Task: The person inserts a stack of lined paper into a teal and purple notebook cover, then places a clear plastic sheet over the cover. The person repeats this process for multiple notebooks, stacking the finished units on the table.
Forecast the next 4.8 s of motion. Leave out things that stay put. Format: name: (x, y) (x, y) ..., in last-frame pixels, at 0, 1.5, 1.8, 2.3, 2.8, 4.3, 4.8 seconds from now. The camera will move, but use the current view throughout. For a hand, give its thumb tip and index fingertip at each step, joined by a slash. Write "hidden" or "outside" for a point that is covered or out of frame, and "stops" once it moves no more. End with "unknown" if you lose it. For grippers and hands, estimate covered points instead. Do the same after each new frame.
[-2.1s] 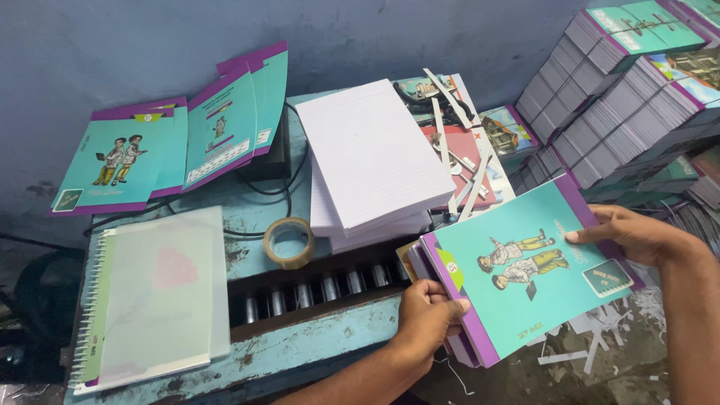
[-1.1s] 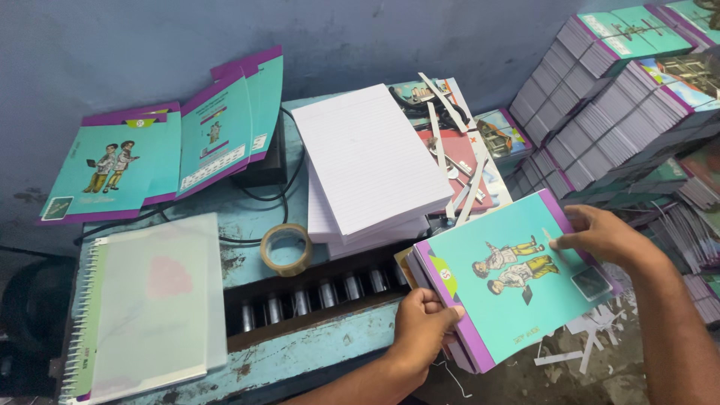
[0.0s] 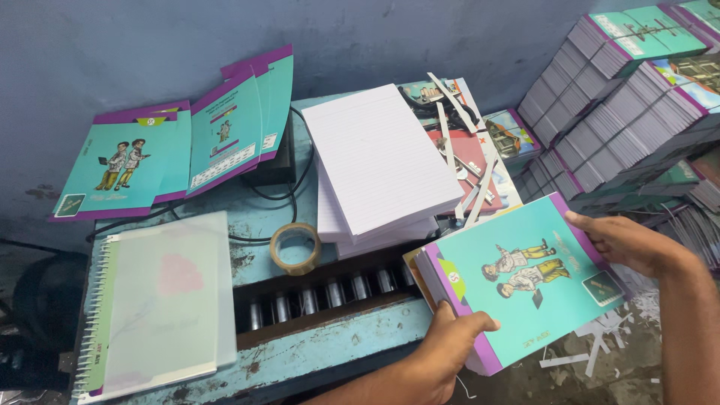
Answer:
stack of lined paper: (381, 158) (388, 159) (386, 158) (388, 158) (390, 160) (398, 158) (397, 158)
left hand: (492, 322)/(472, 303) (368, 242)/(335, 192) (388, 252)/(347, 198) (394, 254)/(353, 199) (385, 202)/(331, 172) (373, 184)/(333, 153) (368, 177)/(329, 151)
right hand: (571, 215)/(571, 237) (458, 172)/(463, 174) (450, 178)/(453, 172) (456, 174)/(461, 164) (457, 172)/(458, 170) (453, 177)/(465, 167) (464, 167)/(469, 166)

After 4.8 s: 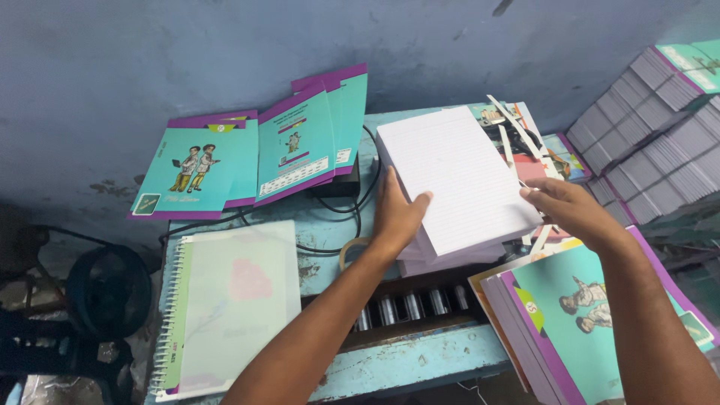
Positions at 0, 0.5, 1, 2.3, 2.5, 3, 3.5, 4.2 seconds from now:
stack of lined paper: (456, 179) (449, 177) (441, 175) (440, 175) (440, 175) (443, 171) (454, 176) (479, 168)
left hand: (428, 196)/(388, 167) (490, 220)/(494, 209) (494, 236)/(488, 214) (491, 242)/(490, 216) (497, 243)/(492, 209) (496, 200)/(503, 165) (522, 164)/(484, 152) (396, 116)/(376, 112)
right hand: (525, 192)/(526, 190) (543, 206)/(524, 211) (519, 237)/(512, 227) (521, 222)/(512, 206) (518, 215)/(518, 217) (494, 228)/(474, 217) (474, 213)/(462, 219) (518, 209)/(509, 207)

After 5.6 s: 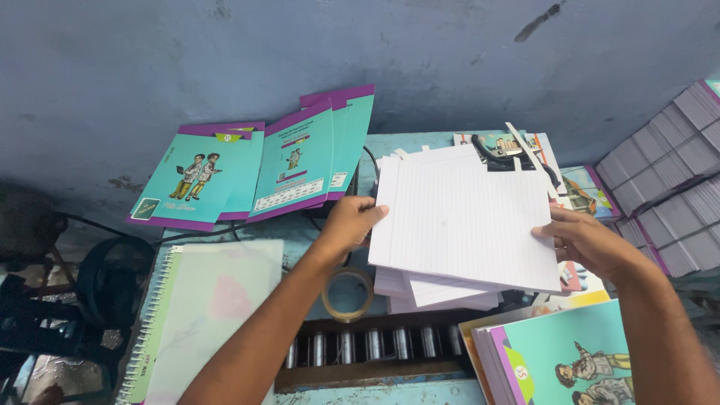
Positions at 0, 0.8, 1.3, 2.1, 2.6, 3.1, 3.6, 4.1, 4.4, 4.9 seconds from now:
teal front cover with cartoon students: (192, 178) (192, 178) (192, 178) (198, 176) (199, 177) (199, 184) (202, 185) (207, 185) (208, 186) (211, 162)
left hand: (386, 209)/(388, 215) (392, 216)/(388, 208) (386, 212)/(365, 198) (233, 224)/(222, 193) (215, 231)/(228, 201) (212, 234)/(222, 220) (205, 232)/(221, 211) (205, 216)/(193, 195) (195, 220)/(169, 212) (181, 188)/(181, 183)
right hand: (539, 229)/(536, 221) (521, 223)/(525, 239) (522, 223)/(545, 218) (511, 195)/(543, 178) (434, 223)/(457, 192) (430, 217)/(449, 201) (419, 204)/(433, 192) (376, 205)/(389, 188) (369, 202)/(378, 187) (337, 220)/(345, 200)

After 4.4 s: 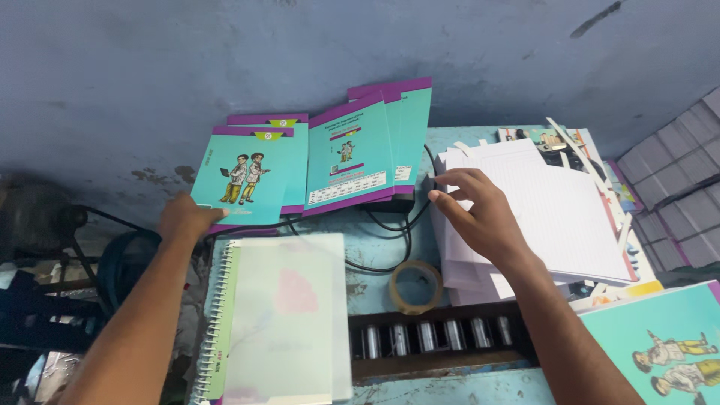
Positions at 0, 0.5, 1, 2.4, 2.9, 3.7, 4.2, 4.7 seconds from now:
teal front cover with cartoon students: (242, 179) (247, 154) (311, 155) (546, 210) (541, 214) (526, 216) (521, 217) (536, 217)
left hand: (226, 213)/(198, 205) (214, 181)/(211, 175) (318, 207)/(313, 192) (451, 190)/(450, 192) (449, 201)/(438, 192) (452, 211)/(426, 197) (401, 210)/(394, 191) (333, 210)/(332, 188)
right hand: (434, 196)/(437, 181) (400, 214)/(403, 194) (359, 196)/(357, 183) (595, 210)/(595, 197) (582, 223)/(597, 202) (576, 218)/(574, 235) (575, 220)/(574, 239) (594, 185)/(607, 187)

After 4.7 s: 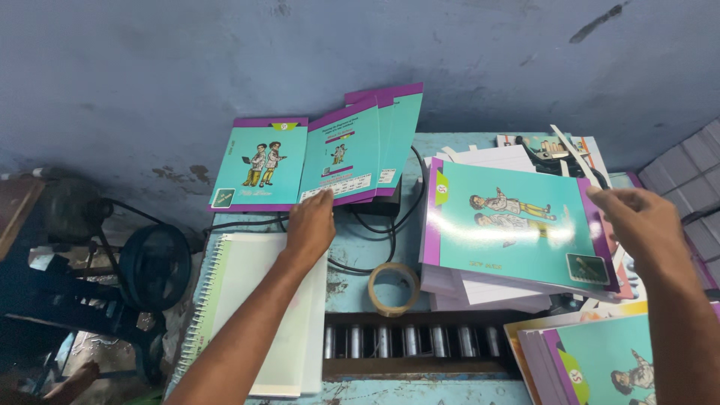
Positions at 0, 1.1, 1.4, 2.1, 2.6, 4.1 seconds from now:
teal back cover with white inside: (340, 156) (348, 153) (352, 153) (406, 97) (410, 128) (414, 155)
left hand: (331, 212)/(330, 190) (348, 166)/(350, 162) (368, 150)/(370, 152) (334, 118)/(327, 105) (347, 149)/(347, 135) (351, 169)/(351, 159)
right hand: (594, 196)/(612, 198) (416, 181)/(421, 144) (395, 161)/(390, 132) (486, 126)/(476, 115) (555, 161)/(558, 156) (598, 231)/(587, 222)

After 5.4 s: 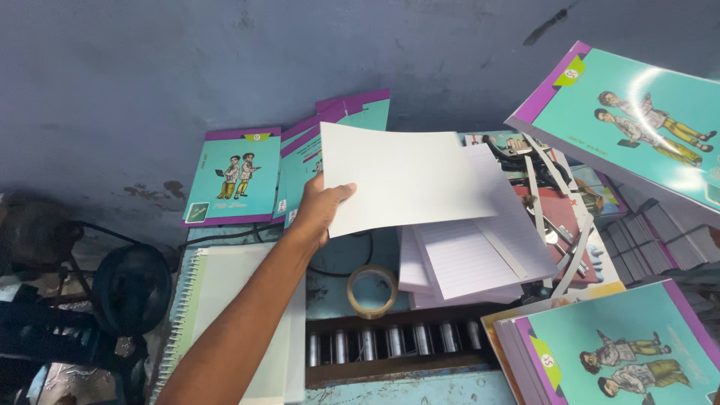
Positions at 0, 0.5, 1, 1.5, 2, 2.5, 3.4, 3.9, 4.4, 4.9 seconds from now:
stack of lined paper: (630, 141) (578, 164) (493, 192) (475, 217) (480, 218) (493, 211) (497, 193) (520, 167) (520, 173) (525, 173)
teal front cover with cartoon students: (641, 127) (582, 145) (494, 184) (475, 208) (480, 208) (491, 200) (497, 189) (515, 177) (515, 184) (517, 184)
teal back cover with white inside: (405, 179) (458, 203) (470, 243) (472, 236) (477, 236) (491, 224) hidden hidden hidden hidden
left hand: (352, 185)/(355, 173) (405, 194)/(407, 188) (378, 165)/(413, 190) (415, 198)/(411, 199) (416, 197)/(418, 199) (428, 195)/(426, 197) (428, 178)/(420, 163) (430, 185)/(428, 164) (434, 179)/(429, 164) (440, 179)/(433, 165)
right hand: (688, 209)/(664, 196) (658, 187)/(636, 178) (568, 203)/(556, 189) (542, 219)/(535, 210) (547, 221)/(539, 207) (556, 209)/(549, 204) (563, 198)/(564, 189) (577, 193)/(594, 172) (593, 193)/(593, 171) (584, 197)/(589, 183)

